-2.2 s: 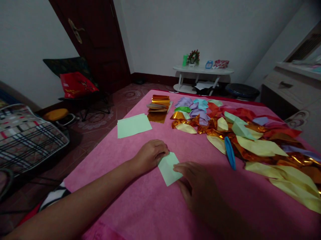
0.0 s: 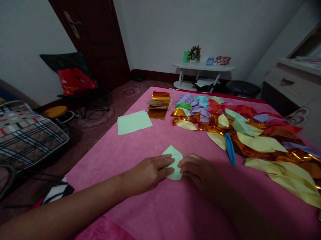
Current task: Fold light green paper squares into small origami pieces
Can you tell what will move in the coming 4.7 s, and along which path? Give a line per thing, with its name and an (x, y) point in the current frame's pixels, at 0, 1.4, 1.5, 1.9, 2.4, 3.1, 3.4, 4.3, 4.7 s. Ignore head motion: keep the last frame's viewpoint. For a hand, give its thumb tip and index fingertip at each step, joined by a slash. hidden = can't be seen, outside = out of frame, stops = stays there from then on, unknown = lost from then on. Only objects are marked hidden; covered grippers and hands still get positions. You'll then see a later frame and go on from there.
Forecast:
light green folded origami piece: (174, 162) (172, 161) (173, 161) (173, 161) (172, 160) (174, 160) (175, 160) (174, 152) (174, 151)
left hand: (168, 175)/(173, 171) (167, 183)/(177, 175) (168, 182)/(177, 176) (166, 184)/(176, 183) (168, 186)/(179, 177) (166, 179)/(175, 178) (168, 175)/(171, 174) (170, 161)/(170, 162) (169, 159)/(168, 160)
right hand: (184, 170)/(182, 176) (180, 169)/(179, 169) (180, 170)/(179, 171) (179, 169)/(178, 170) (180, 170)/(179, 170) (180, 178)/(175, 181) (176, 179)/(172, 180) (181, 167)/(177, 171) (179, 167)/(177, 172)

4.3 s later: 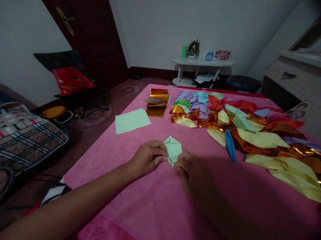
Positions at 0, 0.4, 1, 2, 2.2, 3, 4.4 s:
left hand: (169, 159)/(168, 160) (167, 158)/(167, 158) (166, 157)/(166, 155) (160, 144)/(169, 142) (162, 142)/(168, 141) (170, 143)/(164, 148) (165, 150)/(169, 154)
right hand: (180, 165)/(175, 170) (177, 165)/(176, 170) (175, 164)/(176, 167) (176, 164)/(173, 168) (182, 159)/(181, 163) (182, 150)/(183, 153) (184, 149)/(179, 153)

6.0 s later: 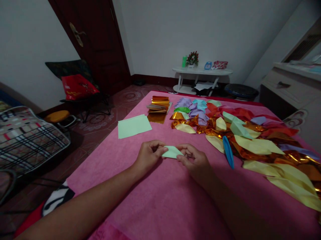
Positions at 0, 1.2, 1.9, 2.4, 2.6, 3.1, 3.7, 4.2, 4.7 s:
light green folded origami piece: (172, 152) (172, 149) (171, 152) (172, 153) (172, 156) (176, 153) (177, 155) (174, 162) (173, 154)
left hand: (168, 149)/(168, 150) (171, 152)/(171, 152) (170, 149)/(167, 155) (171, 151)/(164, 153) (175, 155)/(167, 152) (172, 154)/(169, 150) (173, 155)/(167, 155) (178, 162)/(172, 172) (169, 150)/(168, 163)
right hand: (178, 156)/(176, 149) (180, 154)/(182, 158) (176, 155)/(183, 161) (174, 154)/(176, 147) (174, 155)/(176, 158) (182, 151)/(183, 155) (182, 152)/(183, 156) (176, 159)/(177, 163) (175, 157)/(173, 154)

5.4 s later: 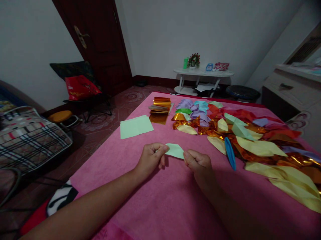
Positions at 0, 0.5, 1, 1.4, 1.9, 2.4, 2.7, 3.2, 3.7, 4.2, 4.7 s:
light green folded origami piece: (175, 151) (178, 149) (176, 149) (175, 149) (174, 152) (177, 153) (176, 154) (174, 154) (175, 156) (177, 158) (179, 160)
left hand: (169, 146)/(166, 159) (171, 149)/(170, 143) (174, 153)/(174, 146) (169, 150)/(172, 144) (169, 150)/(172, 151) (170, 151)/(171, 151) (168, 155)/(168, 159) (167, 147)/(164, 157) (171, 151)/(166, 161) (173, 155)/(168, 166) (176, 159)/(171, 170)
right hand: (185, 153)/(189, 166) (191, 147)/(195, 163) (185, 147)/(191, 163) (184, 150)/(190, 165) (180, 152)/(181, 156) (184, 153)/(182, 153) (183, 152)/(182, 152) (183, 152)/(184, 162) (184, 152)/(184, 161) (185, 152)/(185, 162) (185, 151)/(188, 165)

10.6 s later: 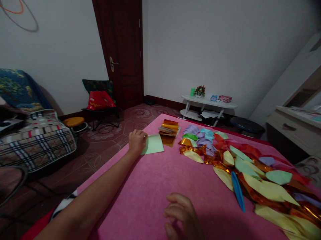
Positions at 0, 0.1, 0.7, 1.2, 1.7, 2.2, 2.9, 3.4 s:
light green paper square: (152, 144) (157, 144) (186, 166) (187, 183) (186, 183) (187, 173) (188, 176) (189, 177)
left hand: (146, 138)/(148, 137) (152, 138)/(153, 139) (176, 163)/(172, 164) (179, 199)/(185, 182) (175, 184)/(170, 186) (181, 169)/(180, 170) (178, 167)/(176, 174) (178, 168)/(178, 172)

